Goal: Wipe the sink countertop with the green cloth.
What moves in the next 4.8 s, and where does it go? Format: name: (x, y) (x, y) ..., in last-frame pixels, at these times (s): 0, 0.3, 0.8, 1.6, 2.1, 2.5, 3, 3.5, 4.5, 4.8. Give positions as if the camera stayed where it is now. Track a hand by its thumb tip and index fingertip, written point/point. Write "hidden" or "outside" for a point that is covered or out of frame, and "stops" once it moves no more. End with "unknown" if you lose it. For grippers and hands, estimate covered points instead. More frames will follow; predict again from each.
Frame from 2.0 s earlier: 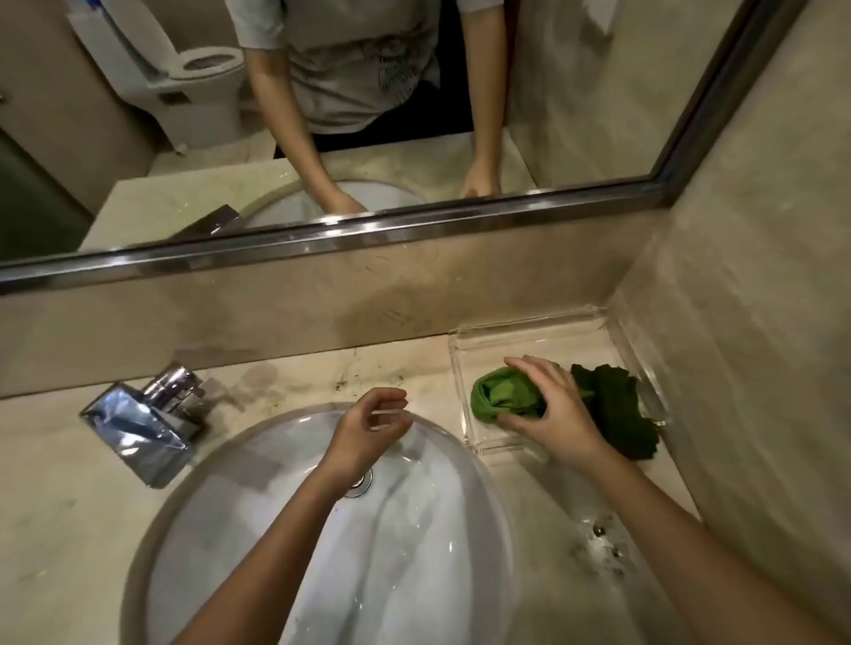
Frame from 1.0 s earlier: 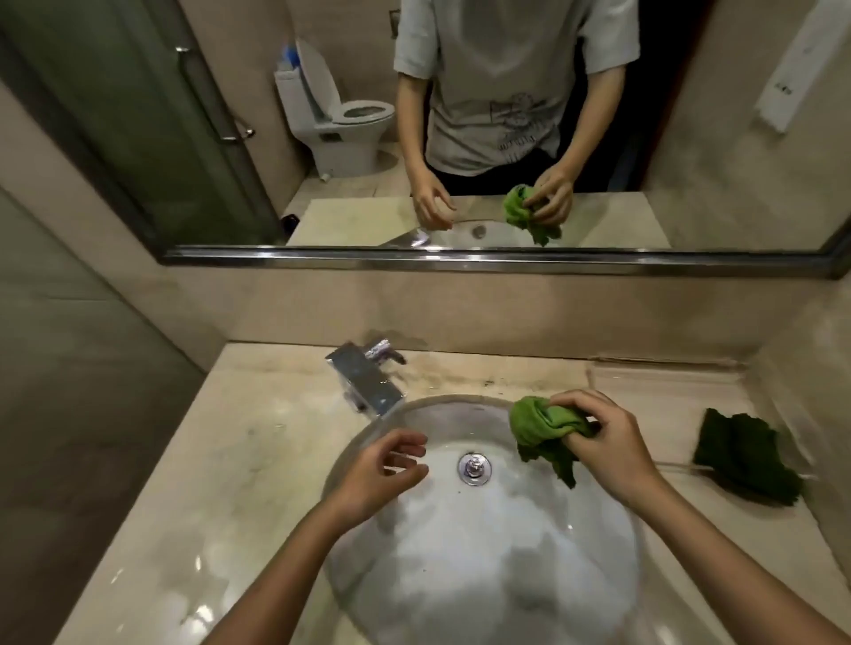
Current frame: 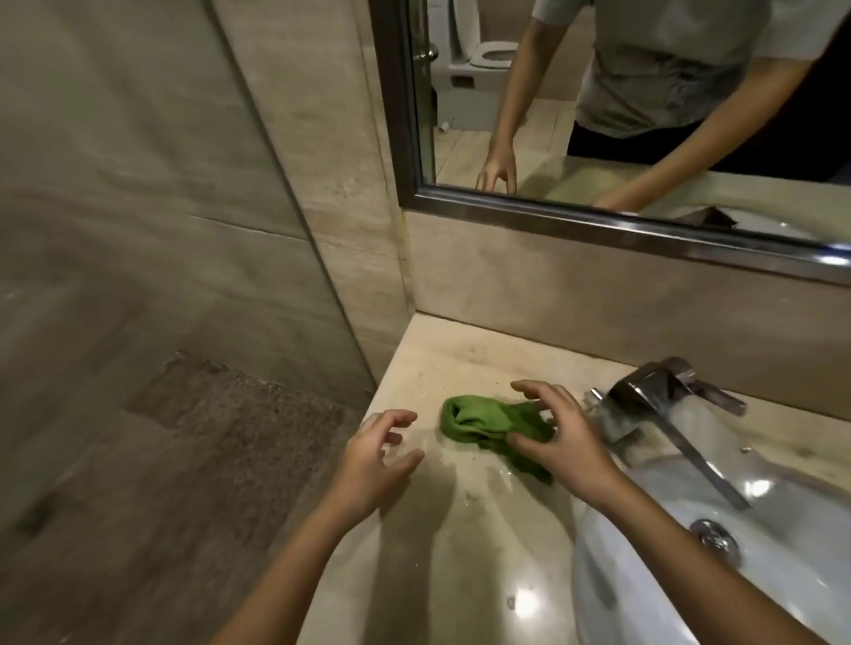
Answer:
bright green cloth: (495, 426) (521, 431) (494, 425) (475, 396) (491, 366) (486, 360) (445, 348) (419, 362) (461, 370) (450, 400)
left hand: (421, 451)/(418, 418) (512, 433)/(509, 377) (486, 430)/(470, 377) (410, 389)/(413, 367) (407, 387)/(412, 367) (409, 386)/(397, 358) (407, 386)/(398, 358) (398, 391)/(378, 360) (403, 415)/(377, 376) (403, 416)/(376, 377)
right hand: (508, 436)/(509, 387) (547, 442)/(554, 399) (514, 434)/(510, 396) (493, 411)/(474, 383) (487, 371)/(490, 356) (491, 369)/(485, 335) (453, 358)/(444, 335) (426, 369)/(416, 348) (469, 377)/(462, 354) (461, 412)/(449, 388)

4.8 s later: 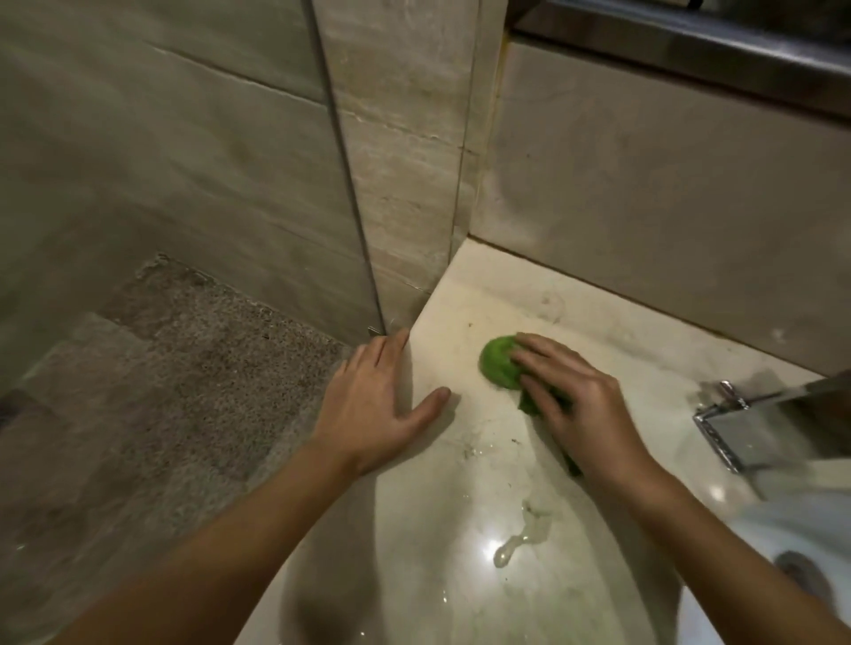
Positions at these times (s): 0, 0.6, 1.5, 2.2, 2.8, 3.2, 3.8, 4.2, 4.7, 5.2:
bright green cloth: (511, 368) (599, 362) (549, 353) (596, 383) (590, 378) (611, 384) (570, 365) (537, 414) (450, 371) (409, 416)
left hand: (448, 384)/(407, 321) (476, 371)/(460, 306) (485, 329)/(486, 294) (481, 328)/(486, 294) (476, 328)/(487, 294) (479, 326)/(487, 295) (408, 388)/(412, 342) (387, 420)/(383, 367) (372, 417)/(378, 380) (358, 417)/(368, 381)
right hand: (525, 387)/(512, 351) (603, 366)/(601, 332) (566, 364)/(548, 358) (578, 396)/(574, 344) (610, 392)/(593, 353) (635, 403)/(623, 362) (569, 363)/(567, 325) (551, 427)/(533, 386) (464, 390)/(446, 354) (428, 429)/(407, 390)

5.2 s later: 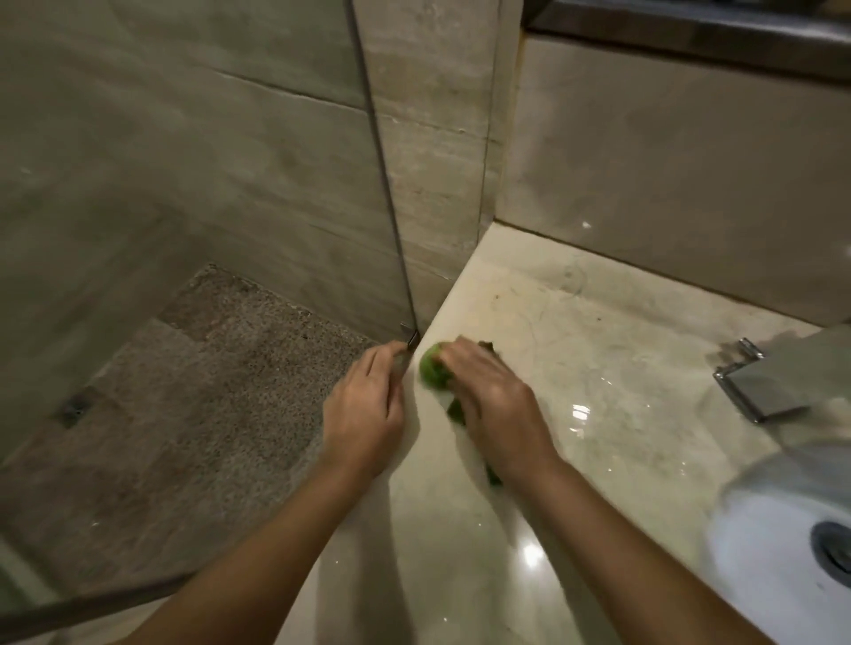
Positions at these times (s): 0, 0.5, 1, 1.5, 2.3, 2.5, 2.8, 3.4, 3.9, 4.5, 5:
bright green cloth: (443, 374) (513, 440) (600, 428) (663, 425) (634, 427) (613, 392) (570, 441) (570, 549) (573, 509) (539, 507) (531, 540)
left hand: (398, 372)/(406, 346) (407, 380)/(417, 357) (524, 371)/(543, 345) (531, 369)/(548, 344) (527, 367)/(546, 339) (516, 368)/(538, 337) (442, 439)/(444, 392) (446, 444)/(449, 397) (442, 440)/(447, 393) (304, 522)/(327, 469) (260, 528)/(285, 482)
right hand: (460, 386)/(441, 351) (528, 457)/(506, 421) (629, 441)/(603, 407) (681, 443)/(661, 396) (651, 436)/(631, 400) (631, 408)/(616, 368) (573, 461)/(554, 428) (579, 562)/(553, 532) (580, 519)/(565, 488) (540, 510)/(525, 483) (535, 552)/(518, 507)

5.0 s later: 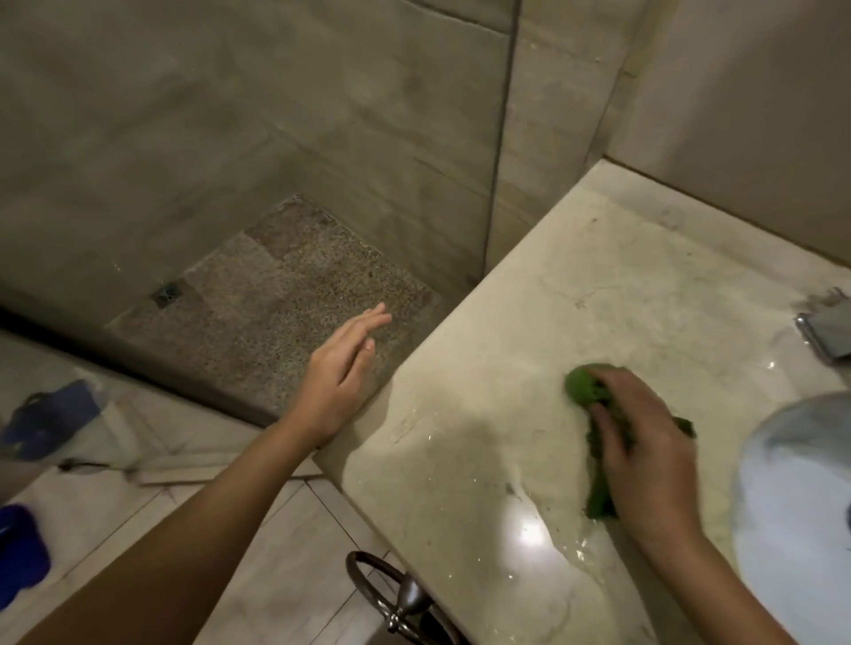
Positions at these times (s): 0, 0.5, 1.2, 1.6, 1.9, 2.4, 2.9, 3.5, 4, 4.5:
bright green cloth: (593, 403) (410, 350) (517, 382) (537, 404) (533, 408) (600, 452) (656, 395) (587, 364) (546, 434) (440, 427)
left hand: (374, 339)/(394, 317) (340, 337)/(360, 314) (404, 344)/(422, 324) (418, 355)/(432, 328) (417, 357)/(431, 329) (491, 356)/(506, 325) (502, 348)/(515, 315) (501, 348)/(516, 316) (494, 349)/(504, 321) (360, 377)/(375, 348)
right hand: (594, 415)/(588, 374) (420, 359)/(409, 320) (533, 391)/(513, 356) (553, 412)/(531, 382) (546, 414)/(523, 382) (613, 460)/(589, 425) (676, 404)/(657, 375) (602, 369)/(586, 349) (560, 445)/(541, 409) (452, 436)/(429, 405)

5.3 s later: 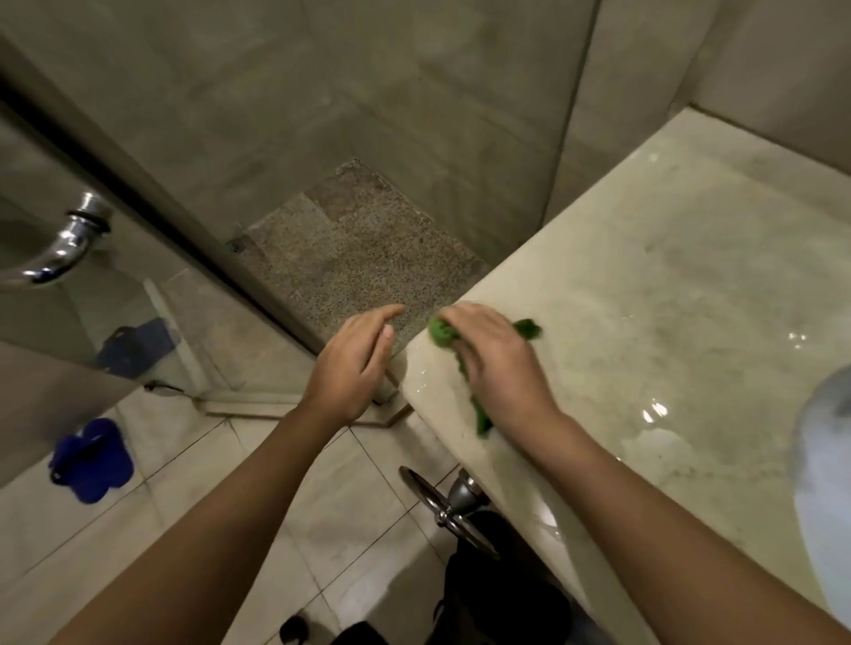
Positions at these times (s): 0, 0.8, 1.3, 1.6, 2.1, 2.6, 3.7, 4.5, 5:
bright green cloth: (452, 339) (662, 408) (668, 375) (650, 392) (738, 342) (712, 342) (614, 401) (583, 426) (653, 445)
left hand: (393, 327)/(404, 308) (528, 327)/(539, 304) (530, 329)/(539, 305) (532, 331)/(539, 307) (623, 266)/(636, 242) (627, 267)/(645, 239) (527, 355)/(532, 329) (470, 420)/(477, 396) (529, 407)/(534, 378)
right hand: (459, 345)/(442, 317) (678, 418)/(659, 383) (686, 382)/(666, 352) (664, 406)/(648, 368) (750, 354)/(739, 315) (724, 353)/(708, 319) (622, 417)/(604, 381) (593, 439)/(571, 407) (667, 453)/(646, 415)

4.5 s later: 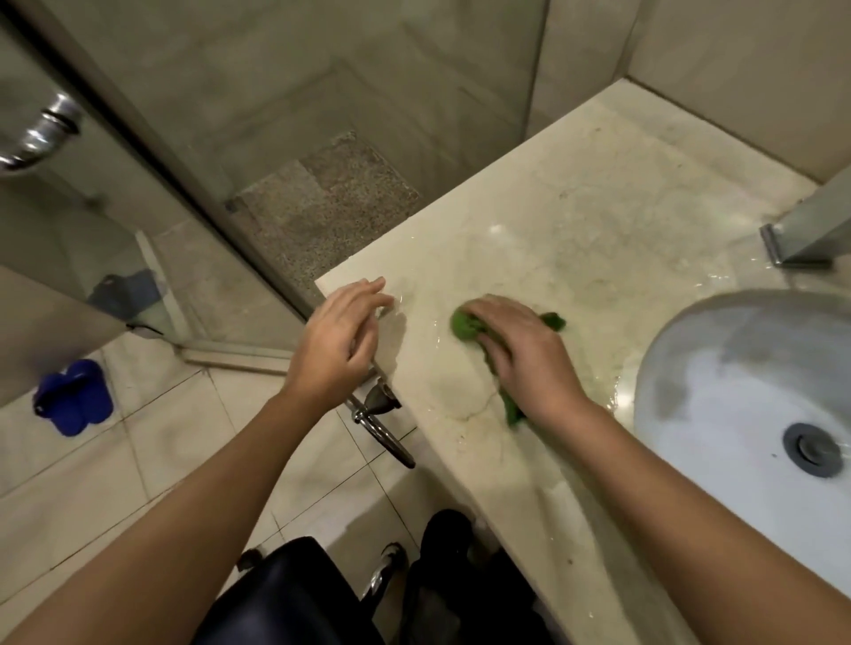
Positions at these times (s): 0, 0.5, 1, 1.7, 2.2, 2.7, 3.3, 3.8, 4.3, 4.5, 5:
bright green cloth: (475, 332) (532, 351) (555, 339) (570, 390) (602, 497) (703, 626) outside outside outside outside outside
left hand: (375, 316)/(389, 303) (425, 307)/(438, 291) (478, 308)/(490, 284) (532, 314)/(556, 294) (536, 358)/(561, 336) (570, 429)/(597, 405) (721, 588)/(732, 574) outside outside outside outside
right hand: (483, 345)/(465, 315) (543, 359)/(528, 326) (563, 353)/(552, 321) (572, 408)/(573, 372) (597, 534)/(626, 486) outside/(730, 614) outside outside outside outside outside

